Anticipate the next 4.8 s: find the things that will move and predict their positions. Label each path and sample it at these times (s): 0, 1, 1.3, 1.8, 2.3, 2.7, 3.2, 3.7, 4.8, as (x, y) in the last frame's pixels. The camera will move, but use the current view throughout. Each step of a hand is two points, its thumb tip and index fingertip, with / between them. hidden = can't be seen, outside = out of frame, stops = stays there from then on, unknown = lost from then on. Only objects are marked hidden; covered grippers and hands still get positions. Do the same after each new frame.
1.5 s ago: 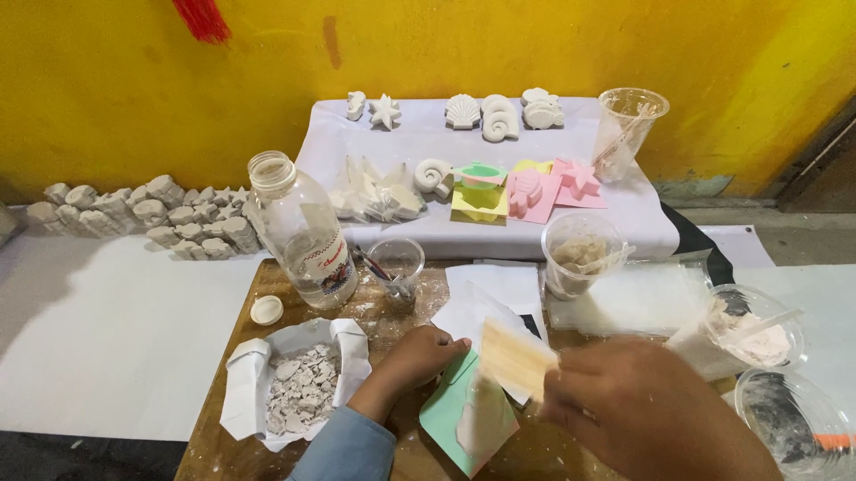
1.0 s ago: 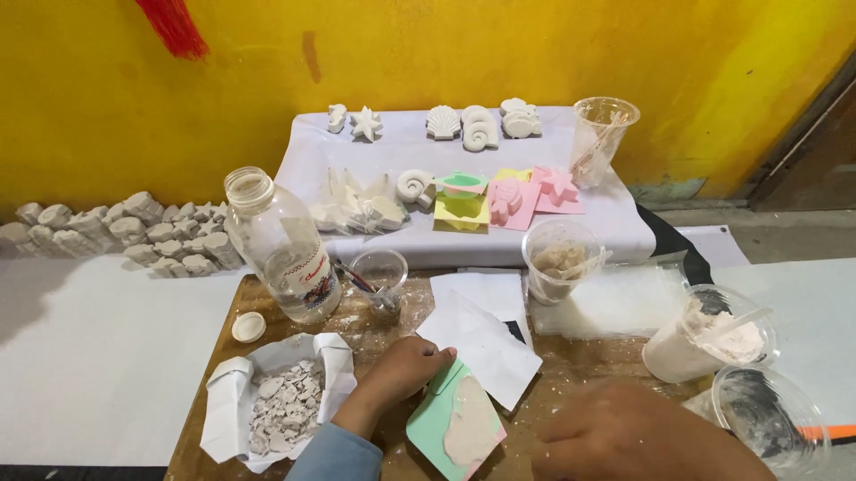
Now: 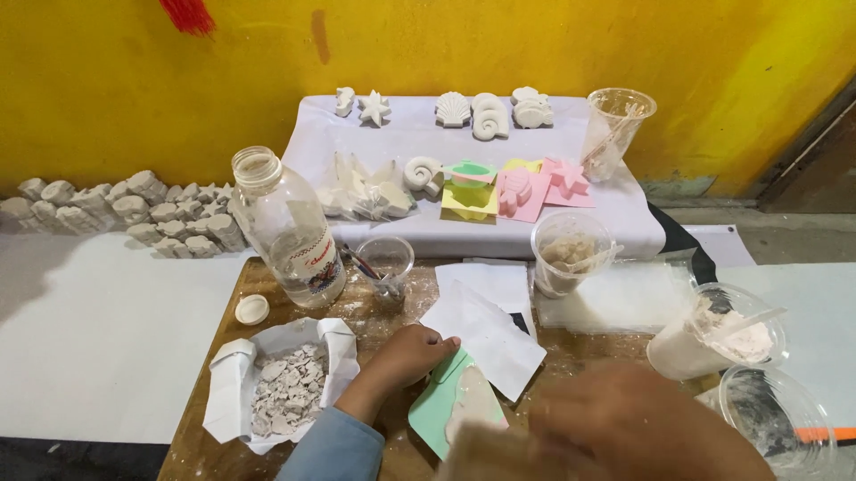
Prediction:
wooden craft-stick board: (481, 457) (505, 388) (500, 417) (489, 473) (467, 437) (481, 474) (478, 464) (474, 454) hidden
green mold filled with plaster: (456, 406) (444, 418) (457, 413) (456, 414) (442, 384) (456, 413) (457, 415) (455, 403) (457, 413)
right hand: (548, 452)/(546, 443) (546, 428)/(563, 424) (550, 469)/(547, 455) (544, 453)/(547, 444) (529, 445)/(543, 434) (535, 455)/(543, 446) (550, 459)/(545, 448) (534, 455)/(545, 447) (546, 467)/(541, 459)

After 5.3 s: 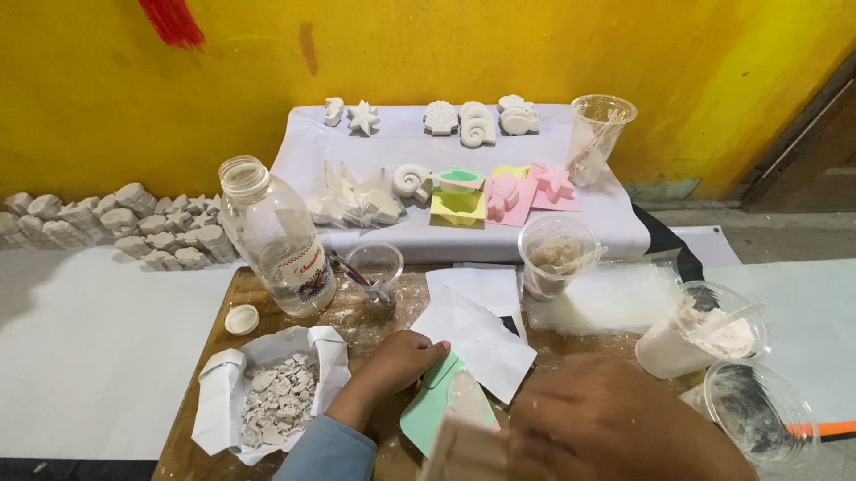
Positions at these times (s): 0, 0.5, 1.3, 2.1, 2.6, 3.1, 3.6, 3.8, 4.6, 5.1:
wooden craft-stick board: (468, 454) (470, 410) hidden (467, 444) (479, 425) (487, 380) (500, 374) (481, 431) (456, 473) (466, 476)
green mold filled with plaster: (448, 408) (446, 425) (452, 416) (449, 414) (433, 392) (452, 426) (442, 428) (446, 429) (450, 422) (452, 423)
right hand: (522, 463)/(538, 454) (524, 449)/(537, 439) (527, 461)/(524, 450) (532, 438)/(529, 430) (521, 433)/(538, 424) (532, 430)/(541, 421) (537, 432)/(539, 421) (528, 449)/(536, 441) (522, 477)/(524, 457) (548, 475)/(530, 464)

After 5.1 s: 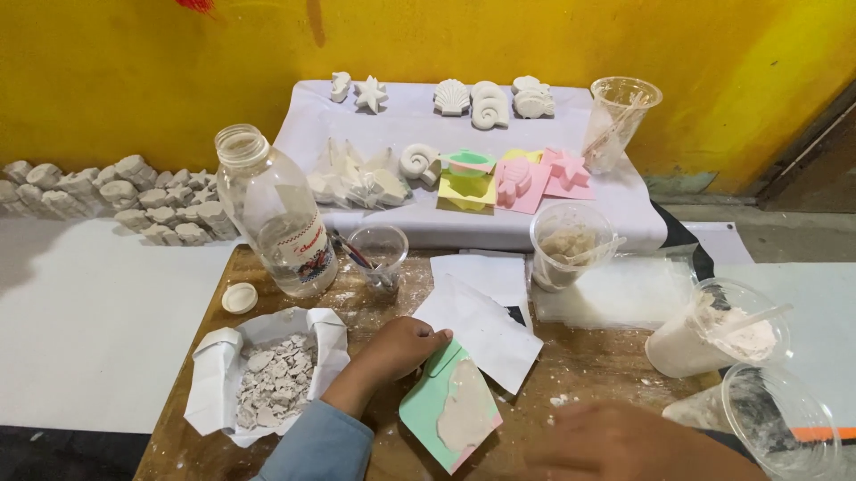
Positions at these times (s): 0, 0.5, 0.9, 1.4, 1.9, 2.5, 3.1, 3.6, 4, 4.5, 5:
wooden craft-stick board: (463, 461) (472, 465) (483, 418) (495, 364) (461, 264) (437, 261) (462, 259) stops
green mold filled with plaster: (451, 408) (449, 406) (449, 405) (450, 409) (451, 399) (450, 402) (452, 402) (455, 406) (462, 397) (478, 366) (476, 359)
left hand: (446, 337)/(424, 366) (445, 337)/(424, 365) (443, 337)/(420, 364) (439, 344)/(433, 352) (447, 331)/(432, 350) (445, 338)/(432, 356) (439, 343)/(435, 354) (440, 346)/(443, 354) (444, 336)/(450, 351) (440, 308)/(474, 327) (446, 318)/(468, 326)
right hand: (549, 465)/(531, 452) (536, 448)/(529, 434) (543, 472)/(546, 464) (538, 368)/(543, 359) (483, 240)/(483, 229) (443, 239)/(435, 217) (507, 402)/(494, 406) (508, 412)/(498, 415) (516, 403)/(513, 404) (532, 374)/(531, 375) (534, 354)/(520, 356)

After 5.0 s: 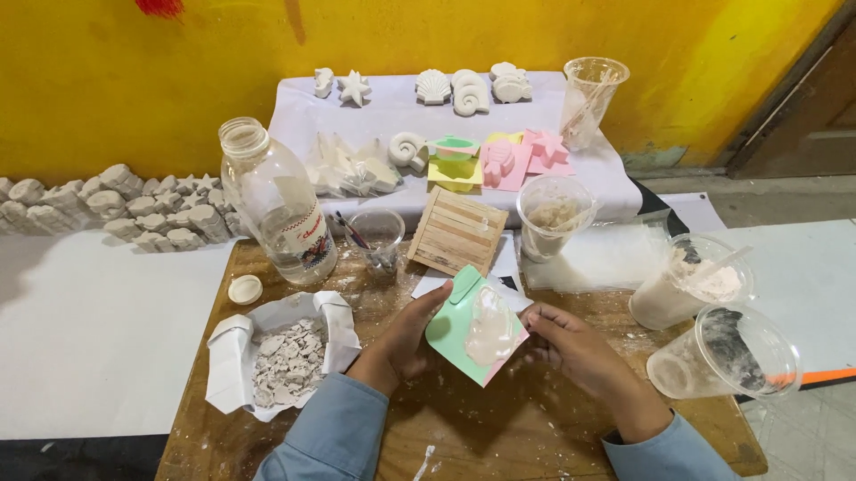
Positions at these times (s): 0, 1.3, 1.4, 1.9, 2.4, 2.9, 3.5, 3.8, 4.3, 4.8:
wooden craft-stick board: (457, 232) (463, 268) (513, 308) (491, 394) stops
green mold filled with plaster: (477, 326) (469, 338) (470, 333) (453, 278) (452, 249) stops
left hand: (447, 288)/(469, 297) (443, 302)/(471, 303) (436, 301)/(464, 300) (420, 261)/(451, 269) (412, 255)/(432, 249) (415, 251)/(421, 248) (421, 258)/(417, 253) (423, 256)/(417, 248) (434, 262)/(418, 248) (432, 264)/(417, 251)
right hand: (532, 318)/(518, 322) (504, 286)/(502, 285) (526, 320)/(522, 321) (512, 277)/(497, 284) (485, 245)/(478, 248) (481, 246)/(477, 244) (483, 256)/(488, 226) (469, 289)/(484, 227) (481, 265)/(485, 216) (485, 268)/(488, 218)

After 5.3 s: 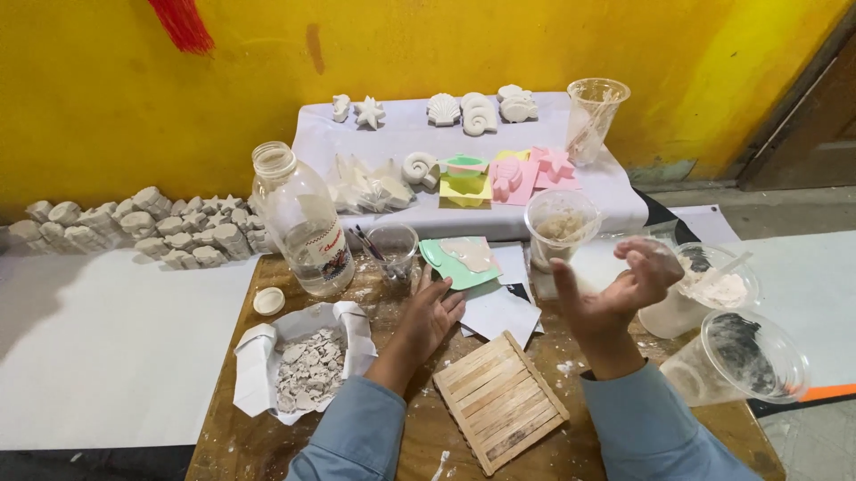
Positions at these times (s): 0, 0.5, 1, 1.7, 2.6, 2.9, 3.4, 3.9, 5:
wooden craft-stick board: (500, 402) (496, 416) (563, 341) (554, 332) stops
plastic mixing cup with plaster residue: (559, 230) (559, 230) (559, 230) (566, 234) (481, 299) (488, 299) (485, 295) (480, 300) (495, 323)
clear plastic water bottle: (304, 223) (304, 223) (304, 223) (304, 223) (304, 223) (307, 214) (285, 76) (509, 135) (570, 208)
left hand: (450, 278)/(426, 262) (458, 292)/(464, 266) (472, 301)/(483, 285) (469, 299)/(470, 273) (480, 347)/(477, 269) (484, 343)/(499, 276) (490, 343)/(487, 269) (478, 344)/(486, 273) (482, 373)/(500, 293)
right hand: (552, 257)/(629, 248) (516, 412)/(529, 343) (582, 351)/(597, 312) (530, 253)/(598, 216) (331, 186)/(319, 109) (284, 189)/(274, 148) (268, 20)/outside (472, 159)/(486, 91) (529, 286)/(508, 244)

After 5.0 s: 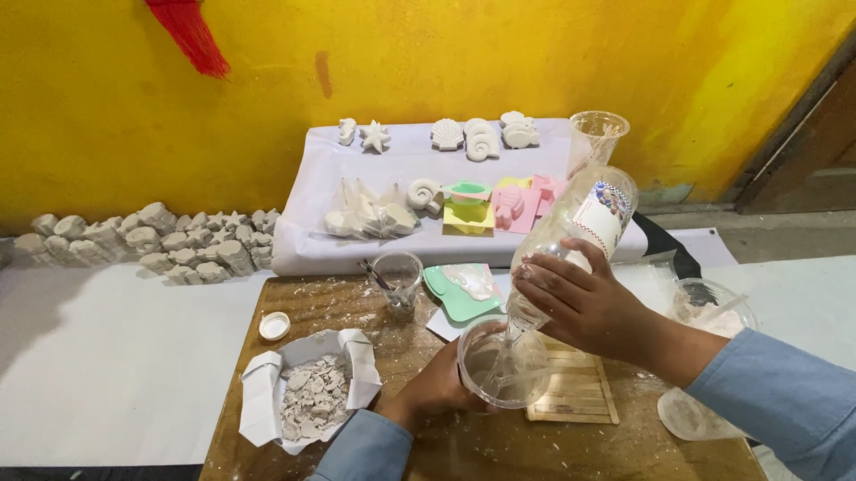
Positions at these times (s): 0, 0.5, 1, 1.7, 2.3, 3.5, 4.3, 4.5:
plastic mixing cup with plaster residue: (502, 362) (506, 374) (508, 370) (499, 347) (511, 351) (468, 339) (484, 344) (485, 345)
clear plastic water bottle: (575, 244) (575, 250) (579, 247) (460, 142) (306, 247) (314, 253) stops
left hand: (488, 413)/(505, 328) (500, 411)/(505, 334) (502, 415)/(509, 335) (506, 408)/(521, 328) (484, 401)/(496, 324) (490, 365)/(451, 302) (497, 376)/(473, 318) (496, 376)/(473, 320)
right hand: (535, 323)/(515, 283) (523, 315)/(516, 278) (530, 314)/(520, 282) (443, 111)/(458, 69) (276, 212)/(275, 180) (519, 347)/(524, 304) (492, 362)/(489, 344) (494, 366)/(491, 355)

